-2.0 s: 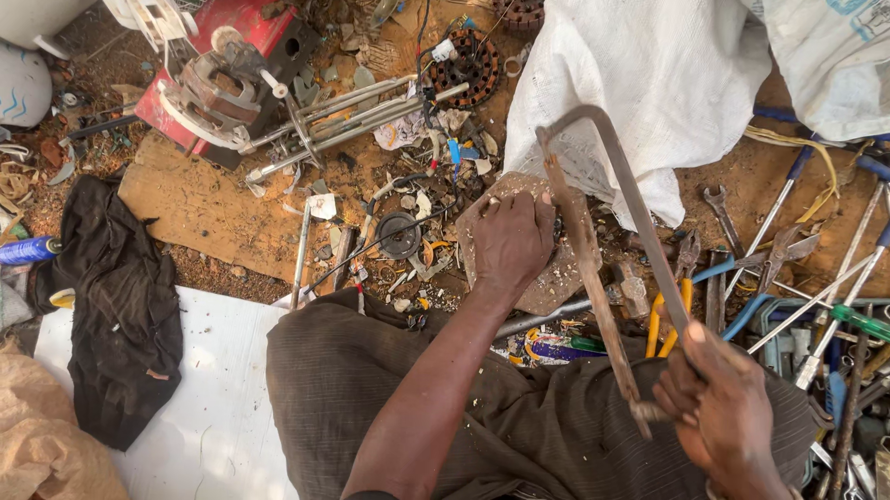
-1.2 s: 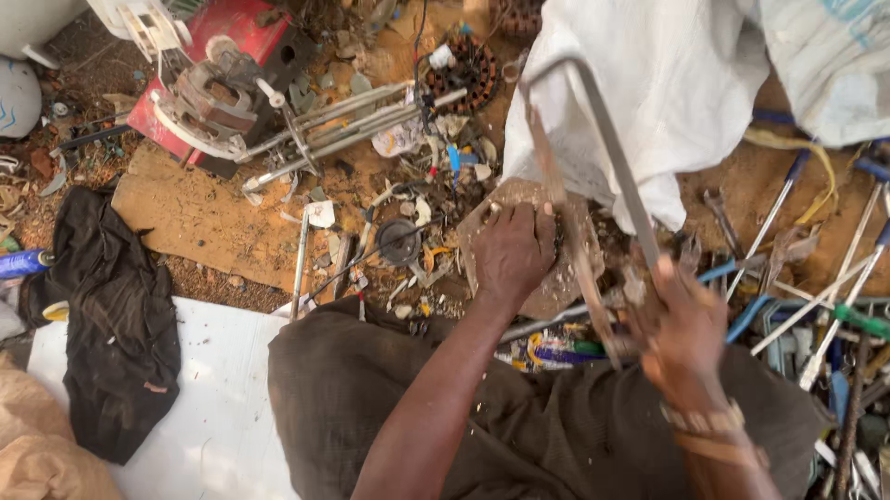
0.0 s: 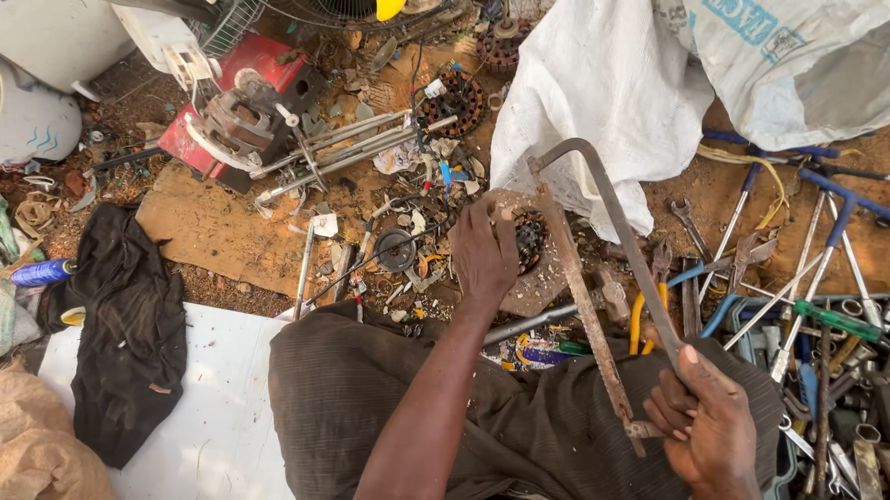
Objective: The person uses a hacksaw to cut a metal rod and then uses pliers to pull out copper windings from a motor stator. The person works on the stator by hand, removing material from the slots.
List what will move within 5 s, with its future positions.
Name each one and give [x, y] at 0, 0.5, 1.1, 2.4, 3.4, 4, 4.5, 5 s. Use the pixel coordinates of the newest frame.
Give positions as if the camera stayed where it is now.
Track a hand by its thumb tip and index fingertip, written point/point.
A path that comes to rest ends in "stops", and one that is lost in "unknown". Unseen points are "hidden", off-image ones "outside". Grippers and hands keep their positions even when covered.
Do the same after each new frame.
rusty hacksaw: [609, 292] [612, 302] [558, 173] [606, 288] [843, 369] [816, 350] stops
round motor stator with copper windings: [517, 240] [518, 244] [519, 240] [517, 244] [515, 242] [495, 256] stops
left hand: [506, 213]/[493, 206] [523, 210]/[511, 223] [531, 211]/[520, 224] [513, 208]/[508, 223] [523, 227]/[501, 222] [463, 339]/[456, 328] outside [514, 459]/[503, 435]
right hand: [692, 346]/[648, 335] [697, 374]/[661, 356] [613, 223]/[591, 217] [691, 359]/[659, 340] [850, 453]/[871, 452] [689, 397]/[696, 377] [539, 432]/[542, 401] [558, 388]/[569, 369]

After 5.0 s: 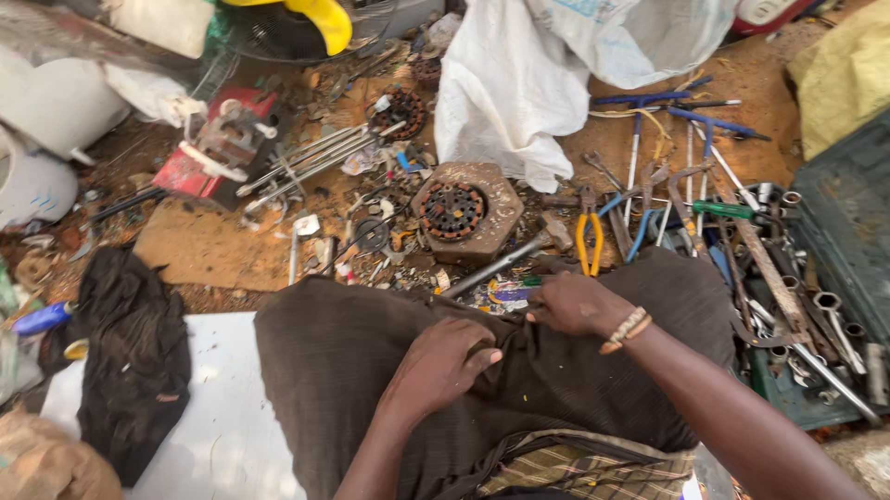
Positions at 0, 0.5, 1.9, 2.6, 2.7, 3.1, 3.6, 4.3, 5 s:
yellow-handled pliers: [588, 231] [590, 219] [543, 218] [532, 222] [543, 235] [546, 239] [561, 249] [548, 248] [535, 256]
round motor stator with copper windings: [452, 211] [452, 211] [462, 229] [471, 232] [471, 232] [473, 232] [475, 231] [474, 228] [457, 212]
left hand: [496, 354]/[484, 343] [448, 338]/[442, 334] [457, 201]/[448, 202] [473, 204]/[464, 205] [474, 204]/[466, 205] [474, 202]/[466, 204] [470, 202]/[466, 202] [466, 200]/[462, 200] [483, 236]/[483, 241]
right hand: [530, 317]/[537, 304] [567, 247]/[587, 207] [568, 246]/[567, 231] [564, 238]/[568, 232] [577, 248]/[583, 242] [571, 251]/[572, 241] [571, 271]/[572, 255] [568, 264]/[551, 283] [544, 280]/[536, 257]

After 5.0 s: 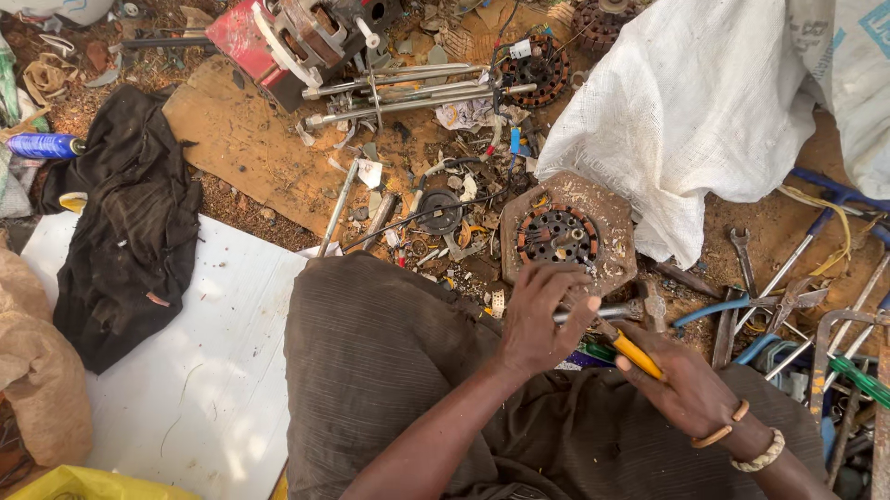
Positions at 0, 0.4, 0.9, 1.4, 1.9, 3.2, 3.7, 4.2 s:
yellow-handled pliers: [633, 351] [652, 330] [655, 322] [652, 332] [644, 328] [653, 318] [650, 323] [640, 336]
round motor stator with copper windings: [558, 242] [563, 248] [566, 260] [566, 264] [569, 265] [566, 250] [561, 246] [565, 260]
left hand: [580, 290]/[571, 287] [561, 190]/[547, 194] [553, 211]/[540, 220] [549, 220]/[538, 226] [550, 217]/[536, 228] [540, 238]/[559, 248] [600, 242]/[594, 259] [574, 221]/[565, 216]
right hand: [616, 361]/[614, 321] [657, 347]/[650, 312] [653, 333]/[667, 323] [652, 347]/[662, 335] [634, 348]/[641, 308] [640, 344]/[647, 322] [644, 340]/[638, 300] [645, 350]/[636, 321]

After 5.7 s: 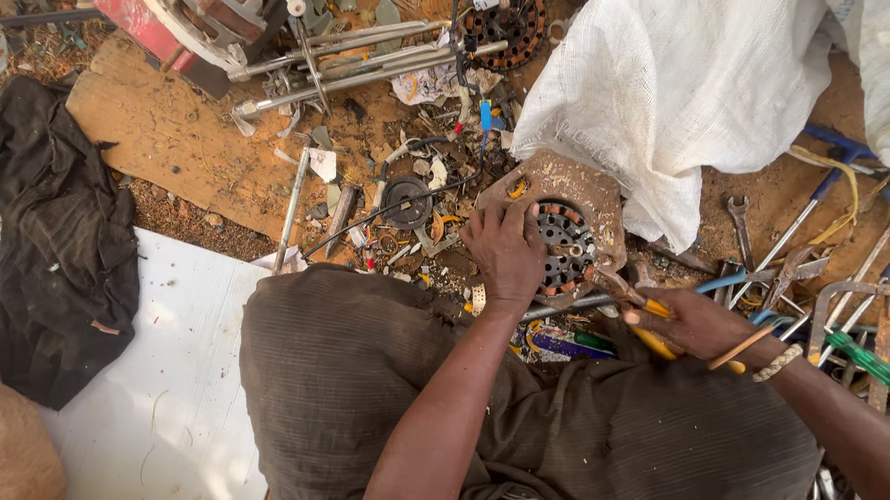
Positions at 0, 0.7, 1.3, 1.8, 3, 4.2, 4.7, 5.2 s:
yellow-handled pliers: [645, 311] [642, 295] [656, 326] [637, 307] [659, 298] [662, 318] [666, 288] [640, 341]
left hand: [532, 217]/[528, 203] [531, 216]/[528, 201] [559, 246]/[570, 232] [549, 178]/[541, 174] [543, 202]/[530, 198] [543, 199]/[532, 198] [541, 196]/[529, 200] [586, 297]/[578, 301]
right hand: [629, 318]/[628, 302] [634, 307]/[643, 287] [638, 346]/[640, 299] [636, 321]/[640, 294] [652, 306]/[668, 279] [648, 305]/[651, 341] [678, 313]/[668, 266] [636, 361]/[635, 325]

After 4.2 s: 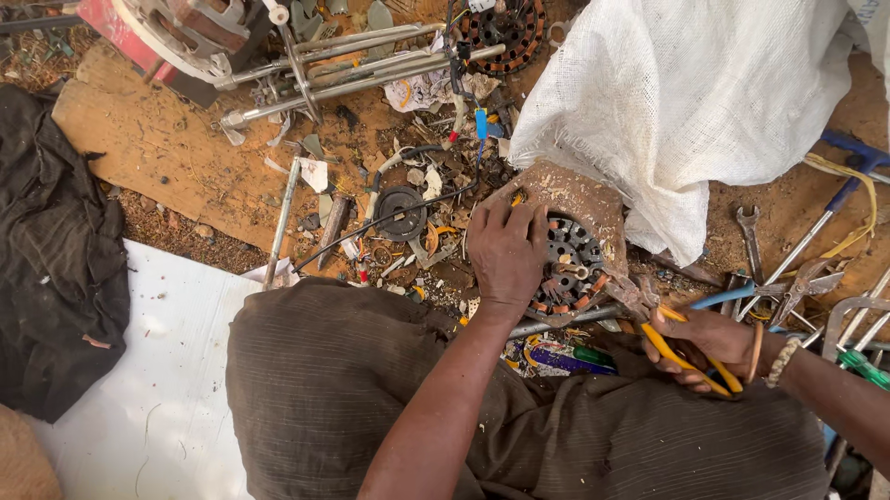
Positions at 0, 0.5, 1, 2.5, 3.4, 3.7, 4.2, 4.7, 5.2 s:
yellow-handled pliers: [667, 331] [672, 299] [644, 357] [660, 312] [669, 322] [651, 310] [660, 284] [683, 255] [669, 298]
round motor stator with copper windings: [565, 265] [562, 262] [559, 256] [564, 265] [567, 262] [563, 258] [566, 246] [565, 239] [565, 247]
left hand: [543, 210]/[531, 209] [540, 206]/[529, 209] [586, 316]/[578, 316] [540, 220]/[529, 222] [539, 215]/[529, 213] [537, 213]/[526, 213] [542, 199]/[531, 198] [541, 195]/[531, 190] [543, 201]/[533, 199]
right hand: [652, 316]/[656, 354] [684, 325]/[674, 276] [638, 379]/[639, 339] [627, 315]/[659, 295] [650, 313]/[660, 349] [630, 338]/[642, 335] [682, 309]/[679, 270] [708, 266]/[710, 248] [661, 300]/[659, 304]

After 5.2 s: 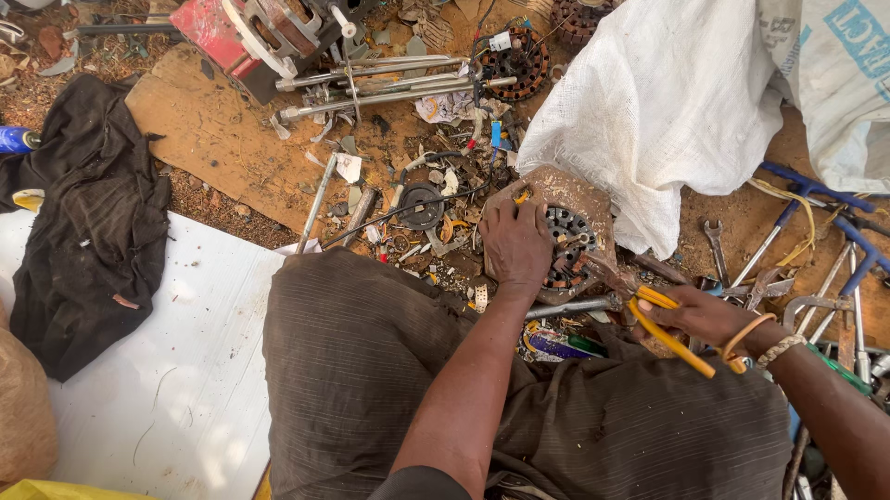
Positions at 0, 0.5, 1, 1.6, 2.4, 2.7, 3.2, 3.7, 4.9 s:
yellow-handled pliers: [649, 308] [646, 299] [617, 326] [678, 273] [665, 315] [645, 326] [651, 302] [650, 317] [661, 324]
left hand: [542, 209]/[532, 209] [541, 209]/[532, 209] [549, 259]/[546, 275] [548, 188]/[532, 195] [559, 196]/[544, 195] [555, 200]/[543, 196] [528, 225]/[518, 215] [549, 216]/[541, 209] [549, 208]/[538, 208]
right hand: [643, 308]/[641, 316] [664, 313]/[657, 283] [644, 349]/[622, 307] [691, 293]/[694, 262] [664, 330]/[665, 315] [662, 340]/[647, 308] [641, 308]/[651, 289] [629, 318]/[630, 304] [661, 325]/[660, 307]

